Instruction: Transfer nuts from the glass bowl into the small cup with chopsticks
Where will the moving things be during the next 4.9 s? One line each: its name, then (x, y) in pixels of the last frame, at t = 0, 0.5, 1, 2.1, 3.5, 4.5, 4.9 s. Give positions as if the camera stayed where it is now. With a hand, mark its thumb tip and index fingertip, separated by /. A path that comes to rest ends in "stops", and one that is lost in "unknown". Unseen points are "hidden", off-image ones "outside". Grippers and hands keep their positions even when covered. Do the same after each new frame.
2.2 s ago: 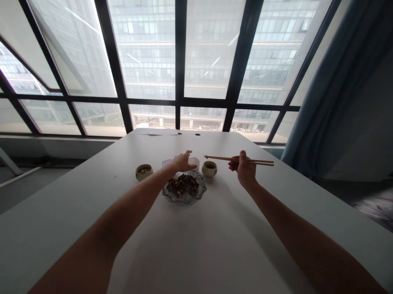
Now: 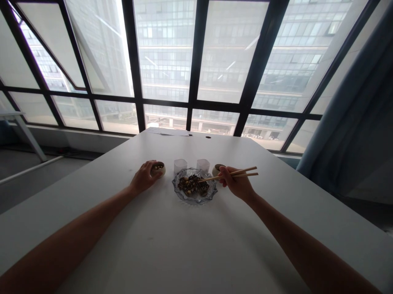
pair of wooden chopsticks: (228, 175) (226, 180) (228, 179) (264, 162) (225, 180) (217, 178) (211, 174)
left hand: (161, 172)/(158, 164) (161, 173)/(159, 164) (161, 172)/(159, 162) (203, 167)/(200, 153) (175, 157)/(174, 152) (166, 169)/(158, 159) (166, 169)/(159, 159)
right hand: (220, 168)/(219, 178) (217, 174)/(221, 185) (217, 173)/(220, 183) (262, 150)/(253, 161) (214, 174)/(218, 187) (206, 175)/(210, 184) (201, 171)/(207, 181)

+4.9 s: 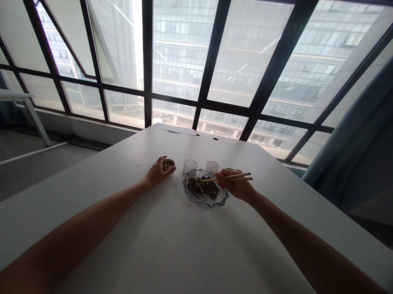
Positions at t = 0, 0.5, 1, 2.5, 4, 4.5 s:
pair of wooden chopsticks: (225, 179) (236, 176) (226, 177) (245, 170) (228, 178) (233, 177)
left hand: (174, 168)/(167, 157) (174, 168)/(167, 157) (174, 168)/(167, 157) (190, 168)/(188, 154) stops
right hand: (215, 174)/(219, 185) (233, 167)/(229, 176) (215, 173)/(219, 182) (247, 159)/(239, 168) (217, 173)/(226, 185) (225, 170)/(225, 181)

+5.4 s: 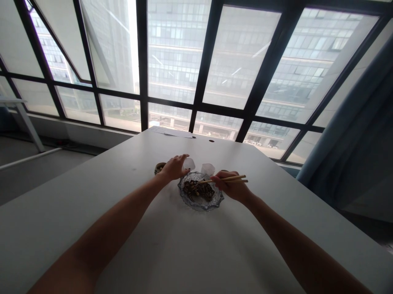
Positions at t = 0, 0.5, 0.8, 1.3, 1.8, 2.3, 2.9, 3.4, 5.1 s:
pair of wooden chopsticks: (223, 180) (233, 168) (216, 169) (220, 182) (220, 184) (230, 176) (224, 173) (219, 181) (231, 183)
left hand: (189, 170)/(189, 157) (189, 171)/(192, 155) (189, 171)/(191, 156) (189, 171)/(192, 156) (189, 171)/(192, 156) (189, 171)/(192, 156) (188, 171)/(190, 157) (178, 166)/(174, 157) (168, 177)/(164, 163)
right hand: (211, 177)/(216, 186) (230, 157)/(224, 167) (210, 163)/(210, 170) (208, 178)/(218, 188) (210, 180)/(218, 190) (225, 166)/(222, 177) (219, 164)/(214, 173) (210, 176)/(212, 186) (218, 177)/(226, 187)

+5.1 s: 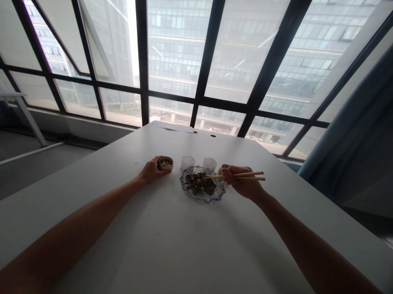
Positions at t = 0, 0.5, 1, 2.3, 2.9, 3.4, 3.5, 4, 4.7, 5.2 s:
pair of wooden chopsticks: (233, 176) (238, 179) (233, 179) (276, 169) (268, 170) (241, 181) (239, 182) (244, 178) (251, 174) (256, 172)
left hand: (170, 170)/(166, 157) (170, 170)/(166, 158) (170, 169)/(166, 158) (227, 182)/(232, 161) (221, 169)/(224, 157) (168, 160)/(165, 152) (167, 163)/(162, 153) (168, 167)/(161, 156) stops
right hand: (220, 171)/(228, 181) (224, 174)/(230, 185) (218, 175)/(228, 183) (267, 160)/(263, 170) (259, 157)/(252, 171) (228, 178)/(232, 187) (227, 179)/(230, 188) (236, 169)/(233, 179) (244, 165)/(239, 173) (250, 162)/(245, 171)

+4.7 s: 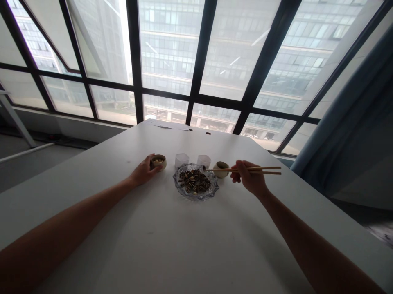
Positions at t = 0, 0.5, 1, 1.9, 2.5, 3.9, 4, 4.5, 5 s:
pair of wooden chopsticks: (243, 170) (249, 168) (232, 177) (226, 170) (220, 166) (231, 168) (227, 171) (190, 150) (215, 166)
right hand: (236, 161)/(232, 169) (242, 157)/(238, 167) (221, 172)/(222, 179) (215, 159)/(221, 177) (212, 156)/(212, 169) (223, 157)/(220, 167) (218, 162)/(215, 170) (184, 140)/(184, 153) (207, 159)/(209, 170)

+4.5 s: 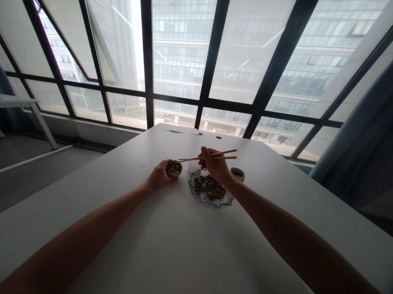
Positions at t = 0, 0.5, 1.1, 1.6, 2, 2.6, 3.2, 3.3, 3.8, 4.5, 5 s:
pair of wooden chopsticks: (207, 157) (233, 173) (235, 180) (253, 175) (249, 177) (246, 184) (246, 183) (247, 181) (287, 168) (288, 171) (298, 166)
left hand: (177, 176)/(174, 160) (176, 173)/(170, 160) (176, 173)/(170, 159) (203, 168)/(200, 158) (206, 166)/(204, 162) (206, 165)/(204, 162) (214, 165)/(212, 161) (215, 164)/(214, 161) (237, 180)/(234, 162) (237, 187)/(240, 160) (229, 173)/(233, 161)
right hand: (201, 146)/(200, 158) (225, 166)/(225, 176) (228, 171)/(227, 181) (252, 165)/(250, 174) (243, 165)/(239, 178) (234, 177)/(239, 191) (233, 178)/(239, 191) (238, 172)/(240, 184) (284, 154)/(273, 167) (286, 158)/(274, 170) (304, 149)/(276, 165)

